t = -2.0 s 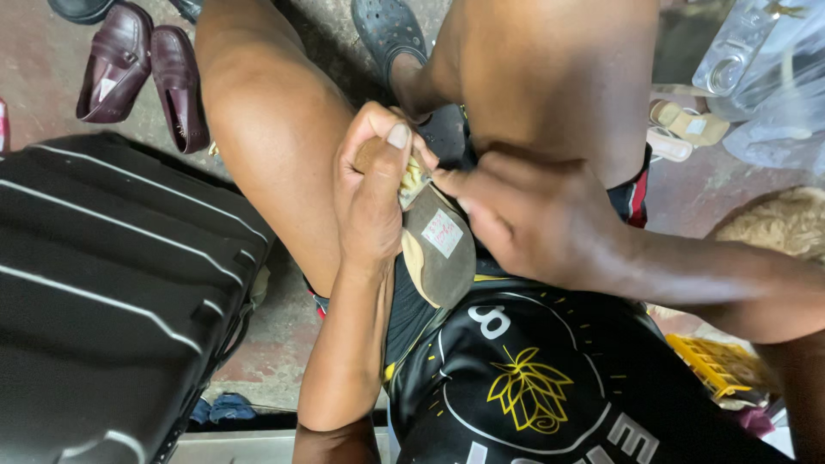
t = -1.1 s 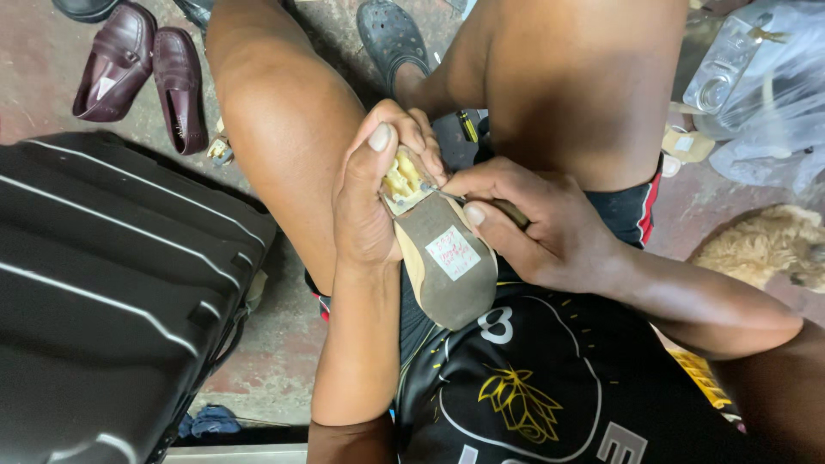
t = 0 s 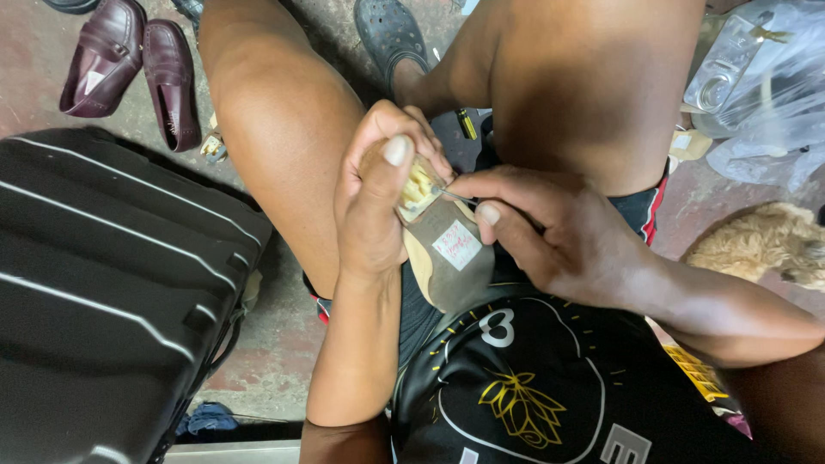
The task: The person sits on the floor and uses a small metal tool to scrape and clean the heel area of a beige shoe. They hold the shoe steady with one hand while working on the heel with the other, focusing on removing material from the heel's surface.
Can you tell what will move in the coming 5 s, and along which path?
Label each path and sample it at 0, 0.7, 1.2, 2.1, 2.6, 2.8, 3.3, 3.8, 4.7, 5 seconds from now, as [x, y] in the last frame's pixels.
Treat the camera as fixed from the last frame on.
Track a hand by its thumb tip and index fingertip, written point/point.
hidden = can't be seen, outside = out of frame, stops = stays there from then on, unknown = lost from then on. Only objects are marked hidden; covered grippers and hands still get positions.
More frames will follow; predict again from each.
beige block-heeled shoe: [441, 227] [431, 216] [438, 231] [434, 244] [437, 236] [436, 230] [431, 239] [438, 238] [435, 232] [429, 233]
small metal awl with wooden handle: [480, 204] [460, 187] [493, 198] [473, 200] [489, 209] [489, 210] [479, 200] [480, 194] [489, 201] [482, 195]
left hand: [403, 145]/[420, 163] [426, 132]/[423, 150] [397, 137]/[415, 160] [367, 137]/[400, 162] [367, 135]/[403, 162] [391, 141]/[412, 163] [385, 141]/[404, 158] [375, 138]/[403, 164] [390, 138]/[411, 160] [403, 135]/[415, 153]
right hand: [478, 209]/[450, 184] [477, 197]/[458, 179] [467, 197]/[463, 190] [451, 198]/[455, 189] [474, 202]/[459, 188] [472, 200]/[460, 183] [453, 207]/[444, 199] [454, 195]/[461, 195] [481, 200]/[462, 183] [477, 194]/[480, 187]

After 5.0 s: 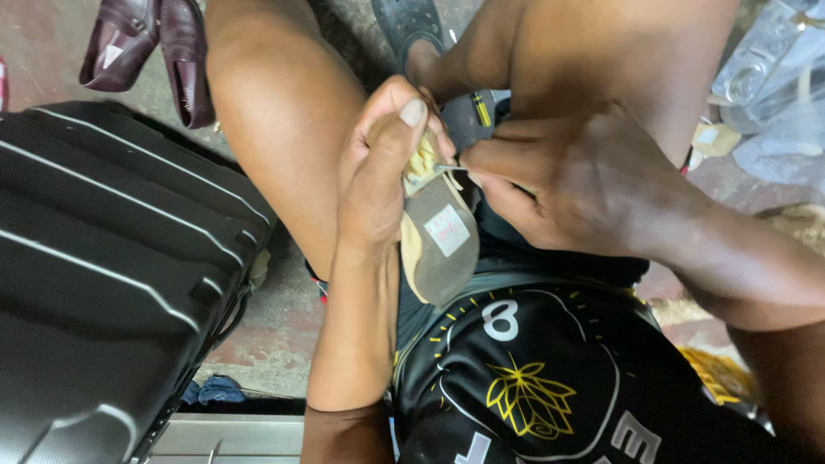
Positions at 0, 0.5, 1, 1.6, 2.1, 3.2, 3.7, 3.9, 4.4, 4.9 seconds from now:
beige block-heeled shoe: [436, 214] [430, 232] [435, 235] [434, 238] [436, 237] [439, 238] [433, 240] [432, 242] [439, 230] [448, 220]
left hand: [416, 112]/[427, 131] [423, 129]/[432, 149] [425, 126]/[440, 158] [415, 122]/[436, 160] [410, 123]/[435, 155] [408, 123]/[433, 159] [399, 115]/[426, 156] [395, 114]/[425, 156] [383, 113]/[418, 145] [395, 116]/[427, 144]
right hand: [487, 178]/[491, 170] [481, 186]/[472, 187] [489, 188]/[476, 185] [481, 188]/[469, 185] [481, 185]/[469, 178] [474, 193]/[483, 192] [474, 191]/[470, 189] [471, 197]/[472, 190] [471, 182]/[465, 174] [489, 194]/[486, 184]

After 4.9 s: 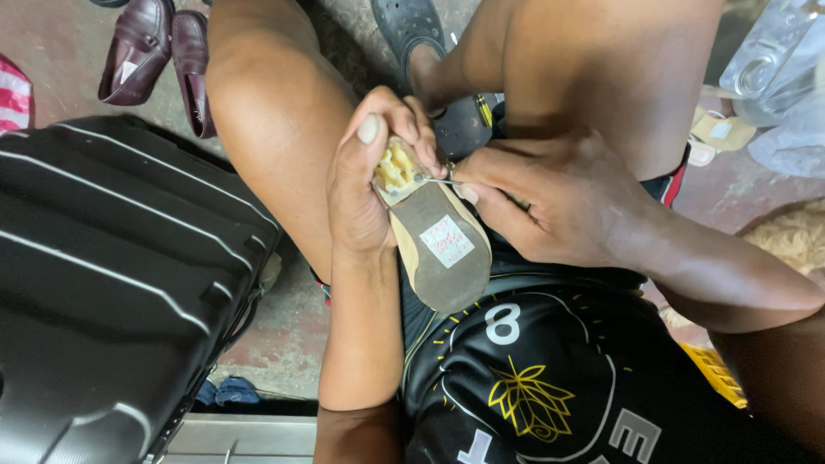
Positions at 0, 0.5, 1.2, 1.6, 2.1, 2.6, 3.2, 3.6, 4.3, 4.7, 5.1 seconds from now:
beige block-heeled shoe: [432, 220] [436, 205] [438, 198] [435, 194] [430, 203] [433, 212] [434, 220] [431, 228] [441, 221] stops
small metal awl with wooden handle: [482, 188] [477, 183] [484, 181] [485, 174] [479, 170] [473, 172] [460, 176] [457, 181] [474, 187] [469, 188] [510, 195]
left hand: [372, 122]/[408, 148] [345, 107]/[402, 136] [344, 111]/[402, 136] [364, 115]/[410, 136] [373, 103]/[406, 130] [371, 100]/[408, 141] [382, 100]/[413, 145] [388, 103]/[416, 148] [372, 105]/[423, 129] [366, 102]/[417, 132] [341, 118]/[398, 158]
right hand: [472, 193]/[469, 183] [466, 185]/[453, 172] [469, 180]/[439, 163] [475, 177]/[441, 158] [464, 175]/[449, 168] [454, 179]/[466, 173] [458, 190]/[457, 170] [456, 190]/[450, 171] [446, 182]/[445, 171] [437, 185]/[443, 175] [481, 200]/[478, 180]

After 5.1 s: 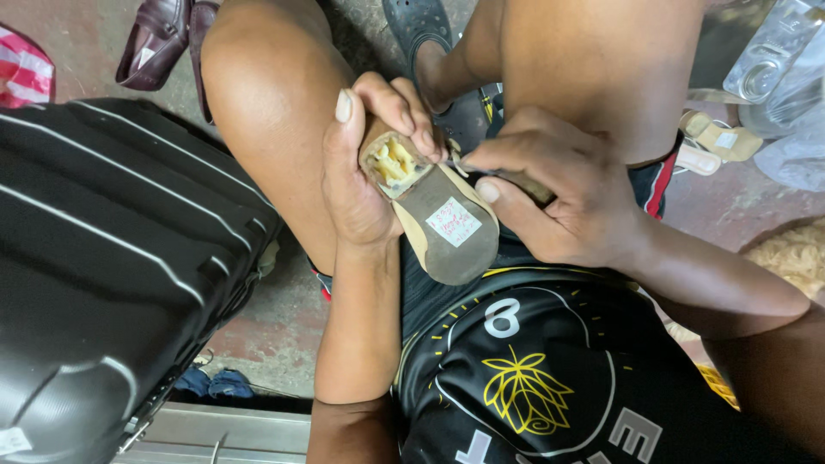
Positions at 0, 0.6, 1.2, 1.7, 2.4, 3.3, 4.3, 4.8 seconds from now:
beige block-heeled shoe: [432, 204] [424, 193] [425, 191] [435, 191] [437, 208] [440, 198] [429, 187] [438, 189]
small metal awl with wooden handle: [508, 178] [477, 173] [449, 155] [452, 150] [518, 174] hidden [493, 159] [499, 159]
left hand: [341, 94]/[397, 138] [353, 104]/[402, 139] [392, 96]/[423, 136] [419, 83]/[442, 122] [336, 79]/[386, 132] [343, 106]/[390, 139] [363, 93]/[410, 137] [379, 98]/[426, 149]
right hand: [478, 183]/[476, 162] [472, 174]/[449, 157] [473, 176]/[452, 151] [498, 146]/[505, 141] [516, 197]/[491, 158] [492, 196]/[452, 155] [474, 168]/[458, 155] [486, 168]/[468, 156]

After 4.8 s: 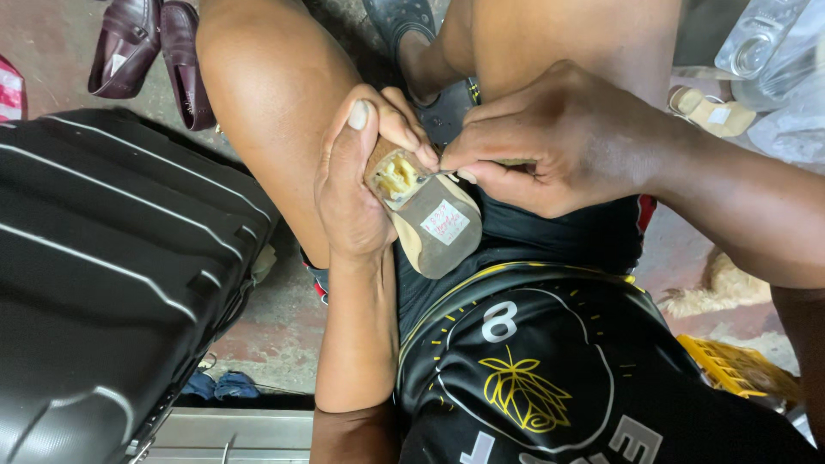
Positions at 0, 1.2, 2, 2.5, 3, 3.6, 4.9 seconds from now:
beige block-heeled shoe: [425, 204] [422, 202] [424, 197] [433, 199] [438, 197] [411, 211] [400, 187]
small metal awl with wooden handle: [487, 168] [451, 181] [445, 169] [447, 164] [470, 170] [503, 178] [407, 161]
left hand: [358, 115]/[411, 161] [344, 107]/[392, 146] [381, 105]/[416, 147] [403, 101]/[424, 146] [433, 87]/[440, 135] [311, 98]/[353, 150] [288, 113]/[342, 142]
right hand: [474, 177]/[456, 166] [473, 190]/[445, 166] [470, 180]/[463, 165] [493, 159]/[481, 162] [468, 165]/[480, 149] [479, 203]/[474, 159] [431, 180]/[416, 152]

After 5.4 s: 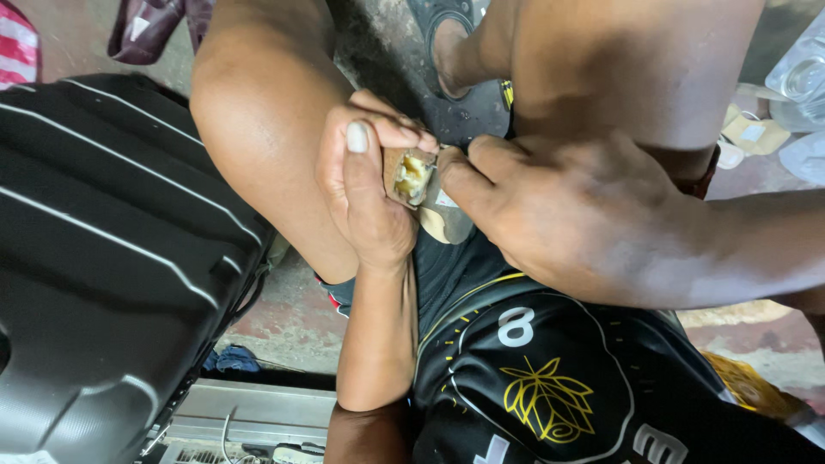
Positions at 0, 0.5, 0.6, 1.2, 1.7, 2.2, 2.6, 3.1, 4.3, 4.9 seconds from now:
beige block-heeled shoe: [428, 193] [439, 200] [442, 204] [440, 221] [438, 233] [437, 235] [442, 223] [448, 221] [440, 209] [444, 200]
small metal awl with wooden handle: [438, 168] [477, 172] [485, 174] [464, 183] [453, 188] [449, 188] [477, 170] [452, 171] [477, 187] [481, 179]
left hand: [355, 132]/[403, 152] [357, 124]/[402, 151] [359, 120]/[403, 152] [369, 114]/[407, 158] [378, 116]/[410, 161] [380, 114]/[409, 162] [368, 100]/[416, 145] [370, 95]/[420, 143] [348, 95]/[398, 137] [363, 98]/[417, 138]
right hand: [504, 197]/[477, 181] [473, 181]/[456, 174] [476, 183]/[458, 173] [479, 185]/[484, 174] [485, 179]/[459, 178] [487, 178]/[463, 175] [457, 196]/[482, 165] [448, 182]/[485, 167] [469, 187]/[448, 171] [485, 184]/[460, 161]

